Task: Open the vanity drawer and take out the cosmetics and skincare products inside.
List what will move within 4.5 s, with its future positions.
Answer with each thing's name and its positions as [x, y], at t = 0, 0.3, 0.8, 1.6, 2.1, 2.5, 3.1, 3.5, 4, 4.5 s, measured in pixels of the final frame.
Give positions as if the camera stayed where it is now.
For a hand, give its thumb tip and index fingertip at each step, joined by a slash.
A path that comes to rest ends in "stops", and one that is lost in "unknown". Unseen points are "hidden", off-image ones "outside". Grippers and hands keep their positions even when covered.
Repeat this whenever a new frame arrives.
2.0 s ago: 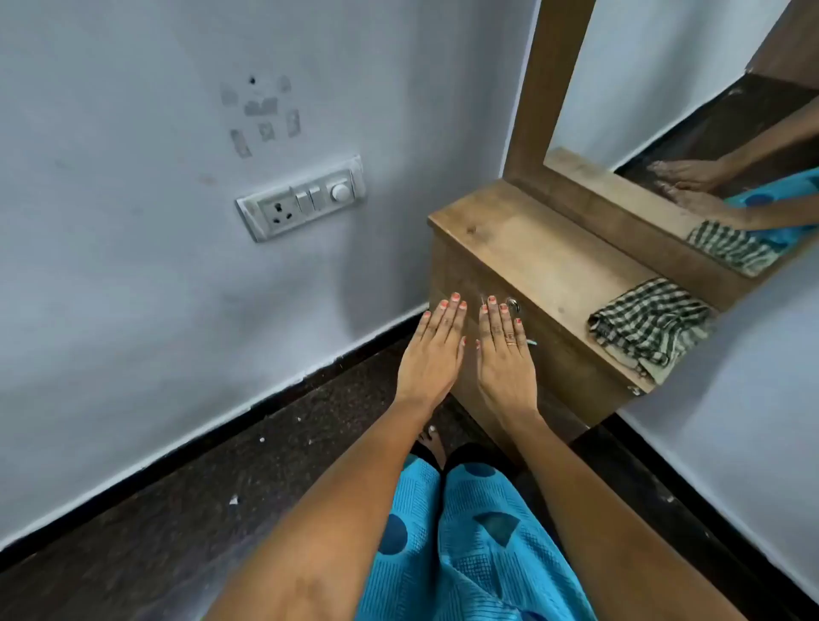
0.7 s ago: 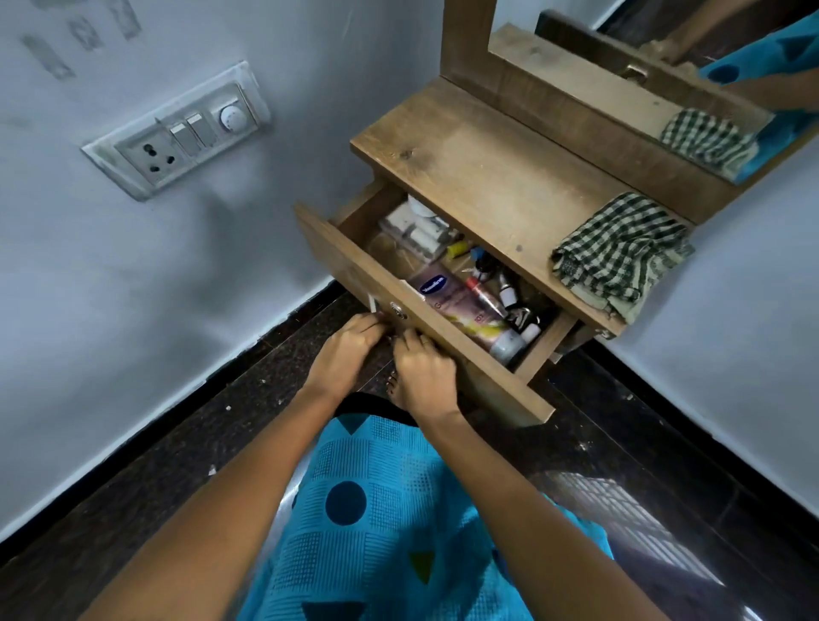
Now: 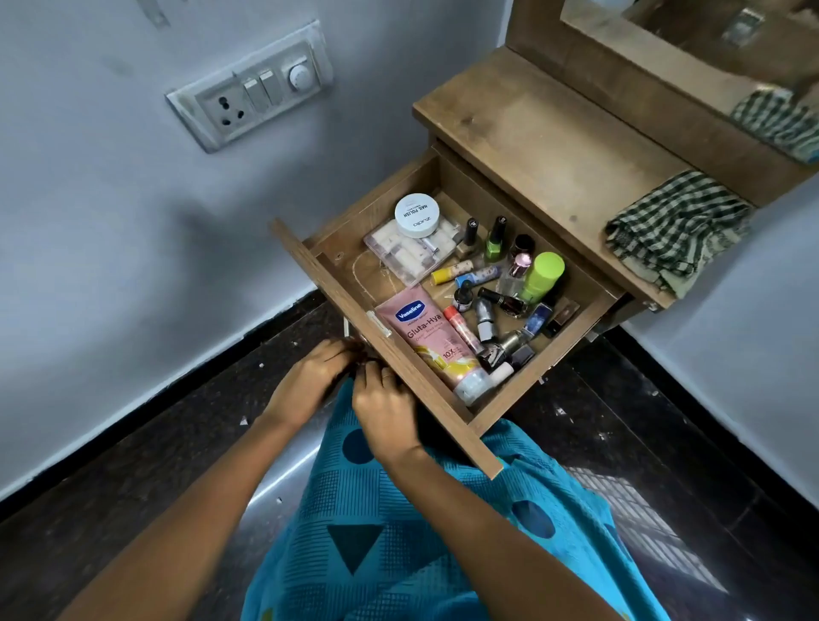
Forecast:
pink Vaseline tube: [435, 339] [435, 339] [435, 339] [434, 332] [445, 323] [482, 237] [599, 108] [614, 117] stops
left hand: [352, 373]/[361, 360] [342, 382]/[359, 356] [394, 285]/[404, 269] [413, 297]/[391, 292] [400, 287]/[392, 282] [412, 207]/[407, 200] [540, 102]/[519, 90] [554, 108]/[543, 96] [538, 114]/[528, 89] [448, 185]/[452, 163]
right hand: [358, 437]/[361, 407] [359, 443]/[365, 409] [447, 322]/[441, 308] [448, 388]/[469, 368] [467, 362]/[484, 329] [506, 291]/[531, 245] [631, 156]/[670, 119] [652, 155]/[687, 120] [650, 149]/[686, 110] [500, 191]/[516, 157]

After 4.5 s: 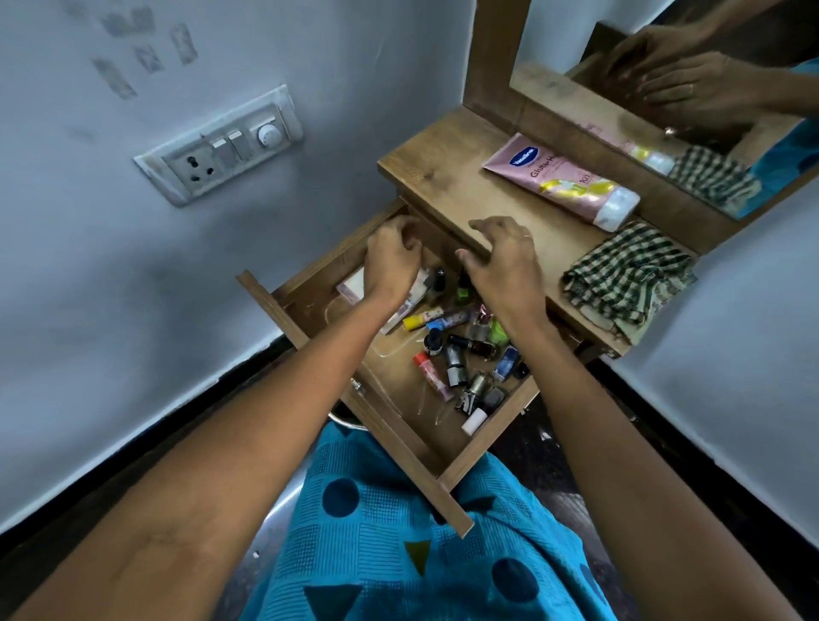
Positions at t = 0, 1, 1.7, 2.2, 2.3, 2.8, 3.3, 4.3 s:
clear plastic box: [381, 294] [378, 294] [369, 289] [345, 245] [349, 224] [410, 164] [408, 160] [423, 160]
round white jar: [383, 258] [381, 256] [374, 253] [369, 209] [378, 193] [442, 143] [438, 134] [432, 132]
left hand: [412, 239]/[415, 218] [369, 292]/[359, 290] [356, 283]/[349, 280] [335, 243]/[322, 244] [340, 226]/[331, 228] [402, 166]/[382, 172] [394, 162]/[389, 167] [416, 232]/[414, 216]
right hand: [460, 246]/[474, 214] [378, 275]/[395, 239] [365, 273]/[386, 237] [360, 230]/[385, 180] [371, 214]/[396, 165] [435, 160]/[462, 116] [433, 148]/[458, 106] [451, 179]/[455, 159]

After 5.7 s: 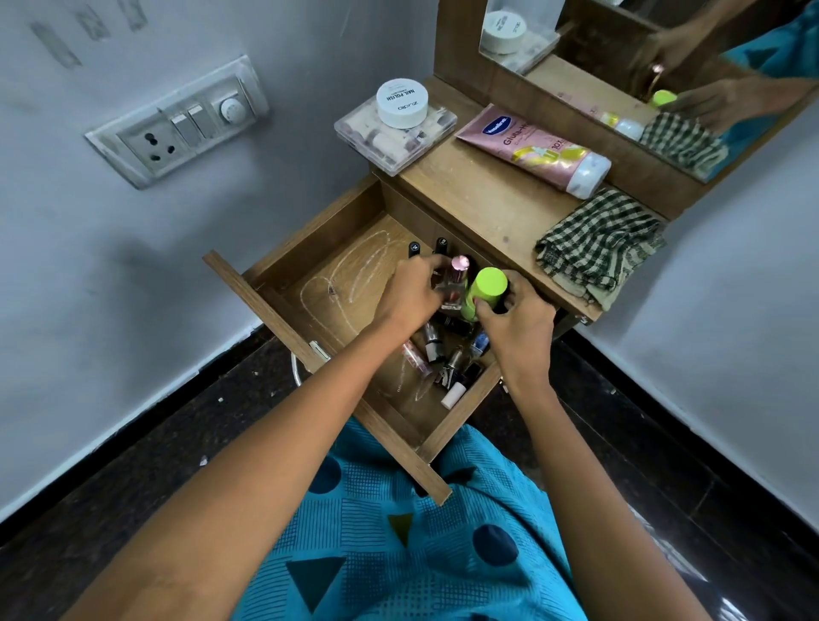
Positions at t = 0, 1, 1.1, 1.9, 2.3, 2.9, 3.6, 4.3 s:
glass perfume bottle with pink cap: [454, 280] [536, 163] [540, 164] stops
lime green bottle: [485, 292] [569, 179] [571, 177] stops
beige nail polish with tall black cap: [413, 252] [413, 252] [413, 252] [413, 252] [413, 252] [410, 254] [429, 151] [448, 122]
green nail polish with tall black cap: [442, 248] [442, 248] [442, 248] [442, 248] [442, 248] [432, 258] [451, 169] [462, 142]
left hand: [454, 289]/[453, 260] [541, 170]/[532, 142] [541, 172]/[534, 142] [476, 205]/[470, 172] [398, 257]/[393, 223] [408, 252]/[413, 236] [426, 147]/[428, 125] [447, 112]/[451, 95]
right hand: [473, 296]/[498, 268] [561, 169]/[591, 141] [562, 169]/[595, 137] [553, 201]/[573, 179] [447, 254]/[454, 229] [439, 244]/[434, 230] [452, 139]/[458, 114] [466, 109]/[471, 88]

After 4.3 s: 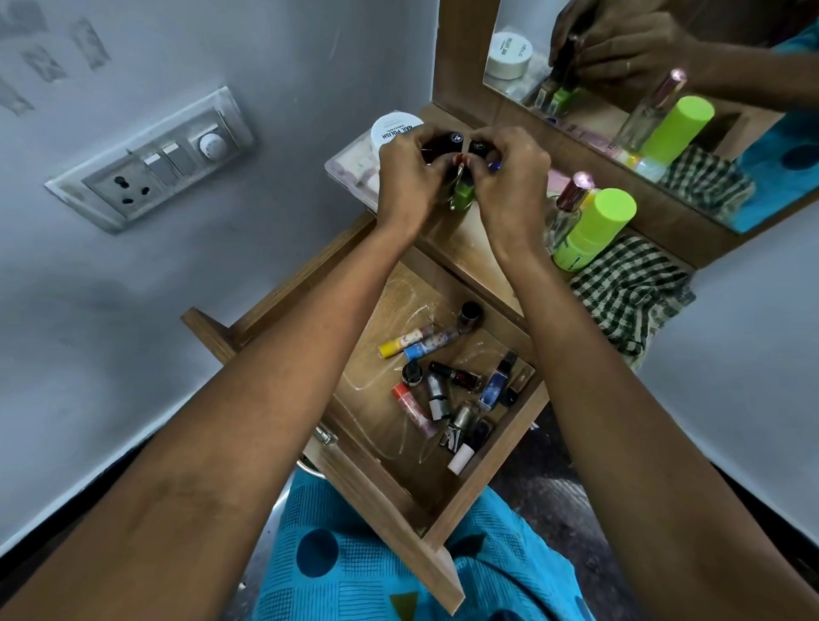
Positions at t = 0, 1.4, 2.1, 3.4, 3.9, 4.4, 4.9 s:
green nail polish with tall black cap: [466, 182] [471, 164] stops
yellow lip balm: [402, 342] [408, 338] [404, 325] [431, 181] [429, 185] [426, 192] [426, 192]
blue lip balm: [430, 344] [420, 351] [414, 350] [447, 198] [447, 191] [449, 204] [449, 204]
left hand: [450, 154]/[454, 135] [401, 340]/[408, 336] [388, 333]/[394, 323] [425, 198]/[422, 178] [420, 211]/[414, 183] [407, 235]/[404, 204] [389, 379]/[402, 365]
right hand: [471, 153]/[476, 129] [452, 347]/[442, 340] [433, 335]/[434, 322] [439, 196]/[455, 165] [441, 197]/[460, 162] [455, 222]/[473, 186] [452, 351]/[441, 329]

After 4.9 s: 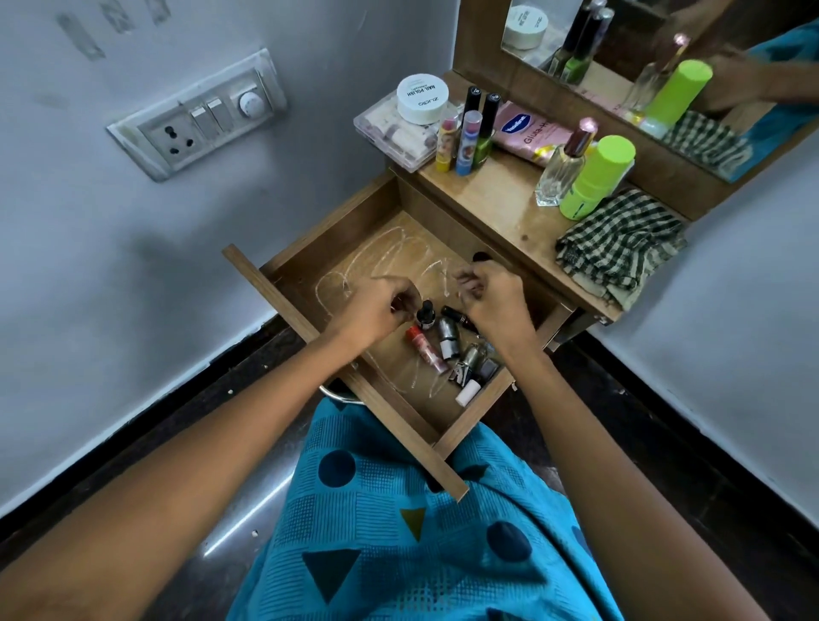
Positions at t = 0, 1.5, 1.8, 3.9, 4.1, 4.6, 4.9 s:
red and pink lip balm: [427, 350] [415, 257] [445, 181] [461, 150] stops
black nail polish with white label: [426, 315] [458, 266] [493, 199] [502, 137] stops
silver nail polish with white-banded cap: [449, 338] [449, 338] [449, 338] [449, 338] [449, 333] [447, 320] [446, 312]
left hand: [406, 315]/[417, 304] [411, 272]/[412, 243] [449, 197]/[436, 169] [428, 310]/[444, 306] unknown
right hand: [463, 291]/[454, 272] [465, 260]/[465, 234] [500, 178]/[508, 155] [498, 298]/[492, 294] [484, 281]/[493, 273] [472, 266]/[484, 252] [468, 272]/[478, 255]

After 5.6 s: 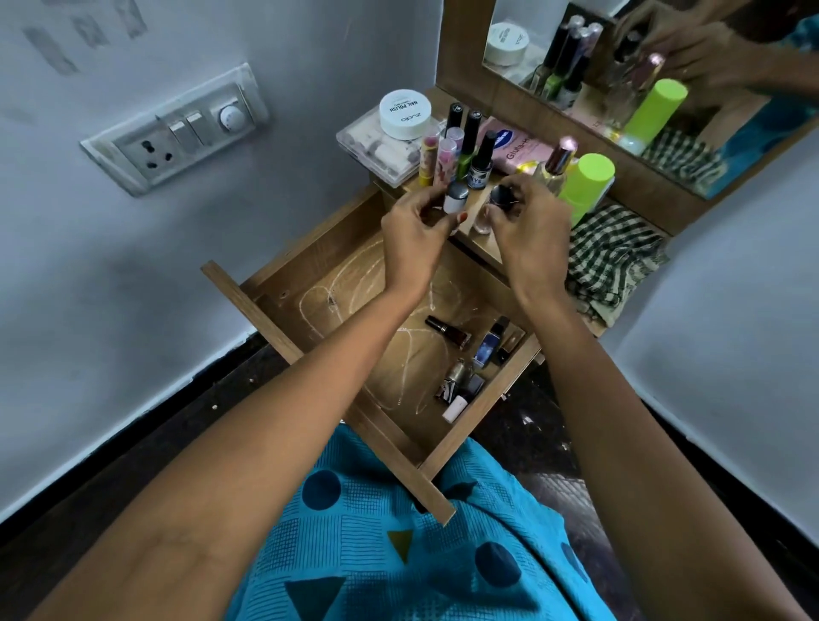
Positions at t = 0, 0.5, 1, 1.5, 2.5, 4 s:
silver nail polish with white-banded cap: [454, 200] [473, 188] [469, 172] stops
brown nail polish with wide dark cap: [494, 206] [496, 194] [490, 177] stops
glitter nail polish with metallic cap: [450, 383] [450, 383] [450, 383] [450, 383] [451, 377] [442, 225]
dark nail polish with white cap: [462, 399] [462, 399] [462, 399] [462, 399] [460, 400] [508, 222]
left hand: [461, 215]/[444, 185] [463, 215]/[454, 194] [459, 206]/[458, 197] [453, 229]/[460, 219] [442, 380]/[441, 364] [458, 237]/[452, 212]
right hand: [484, 203]/[505, 162] [490, 214]/[509, 186] [485, 199]/[503, 183] [486, 219]/[498, 201] [481, 360]/[476, 345] [502, 228]/[518, 204]

